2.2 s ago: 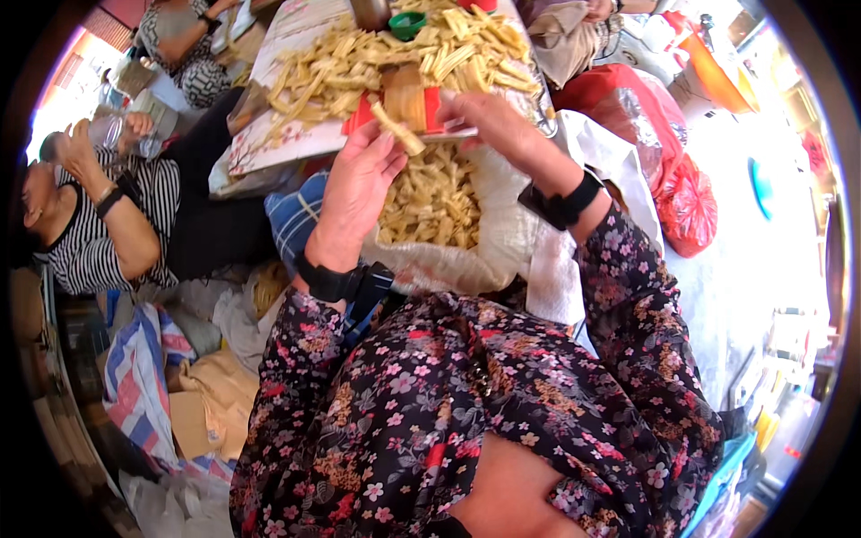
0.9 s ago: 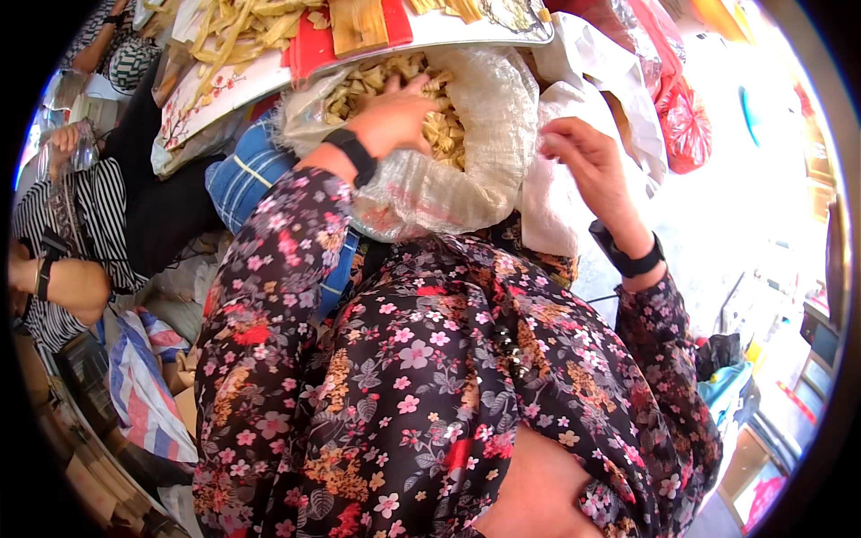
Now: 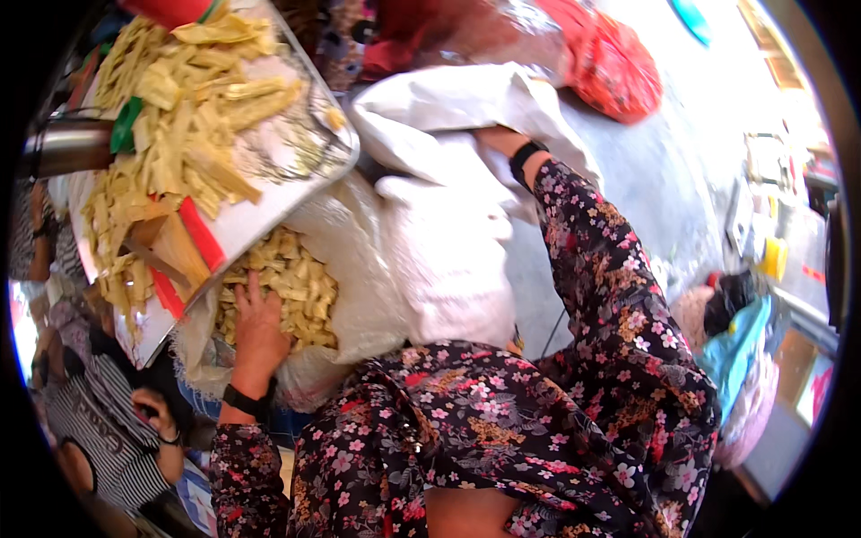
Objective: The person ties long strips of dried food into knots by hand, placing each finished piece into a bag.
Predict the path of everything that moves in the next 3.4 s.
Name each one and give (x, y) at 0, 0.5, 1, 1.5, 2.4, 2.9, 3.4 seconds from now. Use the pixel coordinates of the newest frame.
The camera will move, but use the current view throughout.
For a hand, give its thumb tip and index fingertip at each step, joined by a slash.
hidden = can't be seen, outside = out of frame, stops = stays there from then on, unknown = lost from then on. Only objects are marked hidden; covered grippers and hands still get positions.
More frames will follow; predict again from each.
long yellow dried tofu skin strip: hidden hidden hidden (474, 250) (270, 389) (272, 442) (277, 442)
left hand: (289, 340)/(277, 309) (285, 336)/(282, 310) (293, 341)/(285, 317) (279, 370)/(268, 358) (230, 382)/(247, 380) (294, 380)/(285, 355) (251, 439)/(280, 437)
right hand: (487, 129)/(489, 127) (482, 127)/(486, 126) (489, 149)/(486, 142) (527, 265)/(482, 250) (324, 459)/(303, 443) (305, 456)/(290, 438) (294, 523)/(281, 523)

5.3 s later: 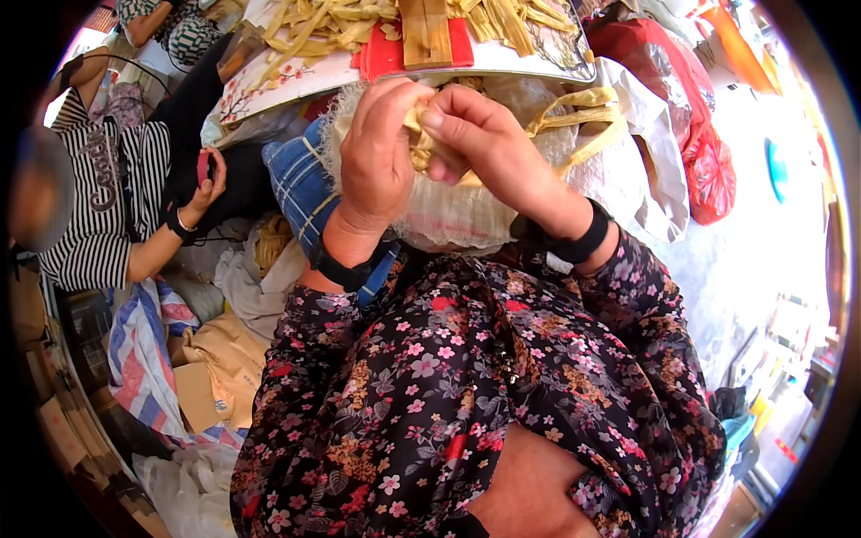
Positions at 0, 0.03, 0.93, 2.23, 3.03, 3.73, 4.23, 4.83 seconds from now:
long yellow dried tofu skin strip: (572, 132) (571, 130) (577, 112) (540, 148) (519, 136) (561, 103) (578, 115) (580, 96)
left hand: (406, 117)/(420, 94) (407, 117)/(421, 95) (446, 115)/(444, 102) (435, 69)/(435, 63) (416, 54)/(413, 47) (462, 120)/(481, 110) (425, 89)/(428, 86) (437, 86)/(439, 75)
right hand: (429, 125)/(430, 136) (425, 130)/(428, 138) (471, 118)/(479, 116) (470, 70)/(482, 86) (474, 32)/(488, 47) (461, 87)/(467, 87) (442, 115)/(458, 104) (467, 89)/(467, 94)

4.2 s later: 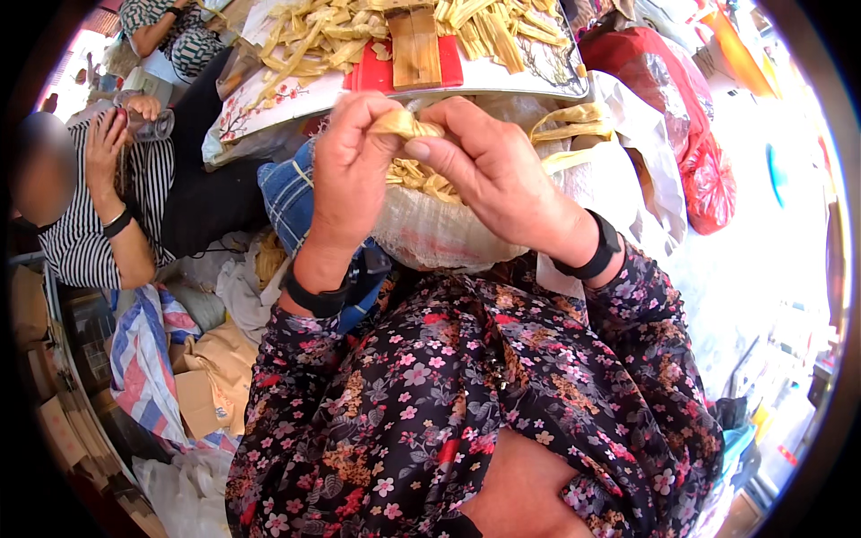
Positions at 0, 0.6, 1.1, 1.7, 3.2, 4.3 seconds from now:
long yellow dried tofu skin strip: (554, 145) (558, 124) (568, 123) (498, 166) (554, 165) (412, 93)
left hand: (402, 124)/(405, 119) (415, 119)/(417, 107) (430, 159)/(437, 120) (396, 77)/(398, 67) (388, 122)/(405, 156) (169, 355)/(174, 279)
right hand: (416, 152)/(435, 137) (444, 121)/(445, 125) (449, 147)/(458, 152) (440, 82)/(450, 96) (421, 196)/(411, 198) (357, 358)/(356, 337)

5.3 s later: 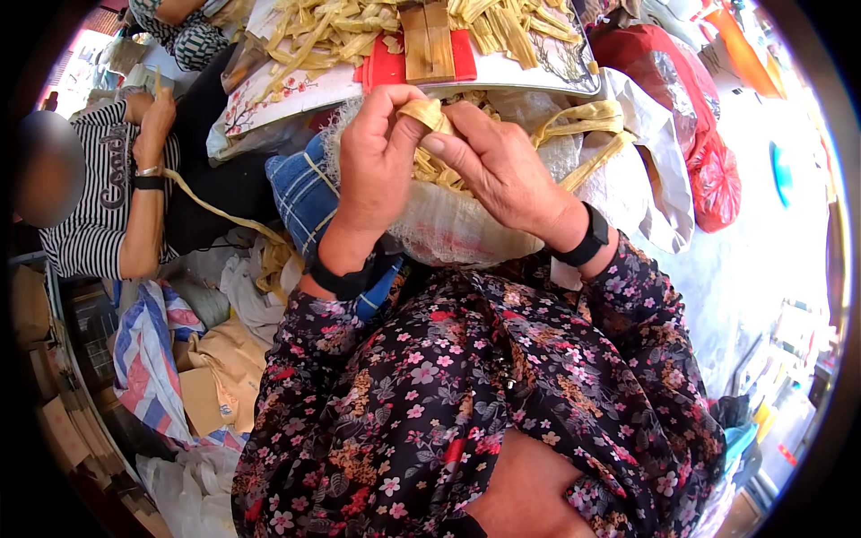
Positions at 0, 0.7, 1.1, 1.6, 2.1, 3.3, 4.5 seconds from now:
long yellow dried tofu skin strip: (581, 151) (510, 198) (521, 197) (627, 184) (540, 161) (553, 136) (511, 157)
left hand: (422, 109)/(425, 99) (424, 123)/(422, 107) (426, 159)/(431, 116) (398, 136)/(407, 111) (410, 55)/(412, 47) (454, 135)/(466, 128) (433, 110)/(430, 96)
right hand: (439, 135)/(451, 135) (480, 86)/(471, 107) (466, 122)/(479, 134) (435, 181)/(464, 207) (465, 55)/(476, 72) (441, 94)/(448, 100) (490, 52)/(479, 85)

